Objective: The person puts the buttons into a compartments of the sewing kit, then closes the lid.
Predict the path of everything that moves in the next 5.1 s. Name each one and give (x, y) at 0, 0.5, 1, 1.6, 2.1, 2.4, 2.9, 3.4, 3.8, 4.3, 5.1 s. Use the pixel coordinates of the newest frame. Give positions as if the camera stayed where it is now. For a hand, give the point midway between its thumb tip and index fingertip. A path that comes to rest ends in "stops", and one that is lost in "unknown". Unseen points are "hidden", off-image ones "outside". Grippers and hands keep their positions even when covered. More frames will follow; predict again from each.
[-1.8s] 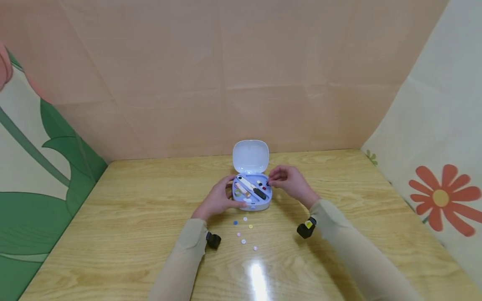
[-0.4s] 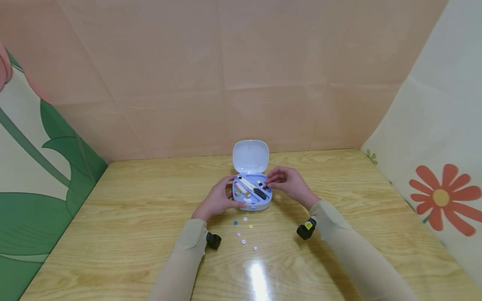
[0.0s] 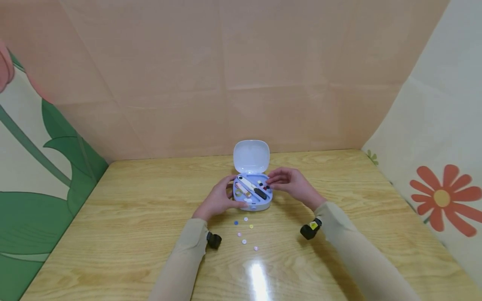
right hand: (278, 182) (282, 183) (286, 188) (284, 201) (278, 215) (275, 222) (270, 237) (266, 245) (265, 246) stops

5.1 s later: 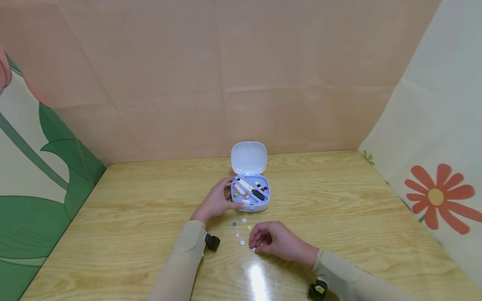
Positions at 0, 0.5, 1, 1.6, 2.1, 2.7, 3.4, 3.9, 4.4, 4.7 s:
pink button: (254, 250) (255, 251) (255, 251) (257, 249) (263, 241) (266, 233) (268, 207) (270, 192) (270, 188) (268, 185)
right hand: (261, 248) (261, 249) (263, 250) (266, 245) (270, 238) (275, 229) (277, 203) (279, 189) (279, 184) (279, 183)

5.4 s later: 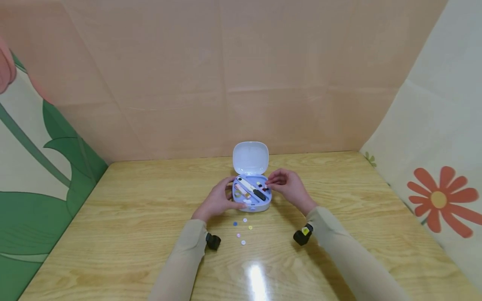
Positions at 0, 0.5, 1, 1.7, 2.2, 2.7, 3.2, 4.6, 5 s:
right hand: (277, 183) (278, 183) (278, 183) (280, 183) (283, 186) (274, 199) (267, 209) (259, 225) (259, 224)

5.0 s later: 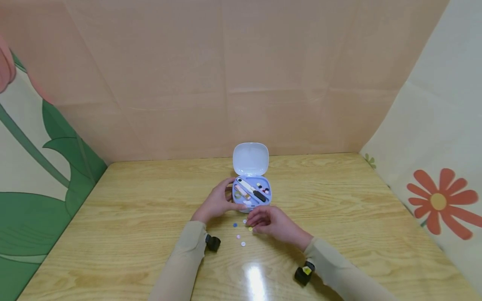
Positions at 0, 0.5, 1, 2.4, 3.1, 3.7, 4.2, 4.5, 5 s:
yellow button: (250, 229) (250, 229) (250, 229) (250, 230) (251, 230) (253, 230) (256, 226) (258, 223) (264, 213)
right hand: (260, 226) (259, 226) (259, 227) (258, 228) (259, 229) (260, 228) (263, 225) (265, 222) (273, 209)

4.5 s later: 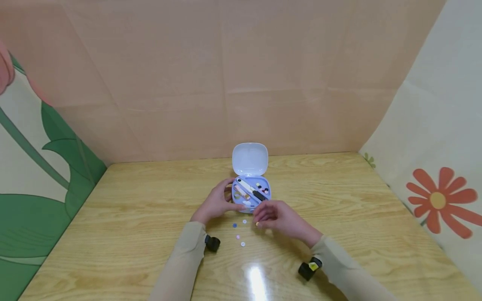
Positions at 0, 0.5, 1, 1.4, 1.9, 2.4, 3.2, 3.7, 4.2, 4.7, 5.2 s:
yellow button: (258, 223) (263, 213) (269, 197) (268, 191) (264, 189) (262, 188) (262, 188) hidden hidden hidden hidden
right hand: (265, 222) (272, 209) (279, 193) (278, 187) (275, 185) (273, 184) (273, 184) (274, 185) (276, 186) (278, 190) (276, 198)

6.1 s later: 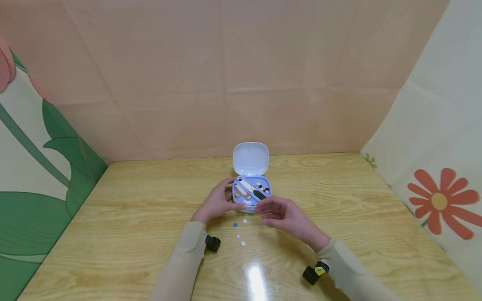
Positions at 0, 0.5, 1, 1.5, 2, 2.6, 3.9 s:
right hand: (269, 215) (262, 228) (258, 235) (256, 238) (253, 241) stops

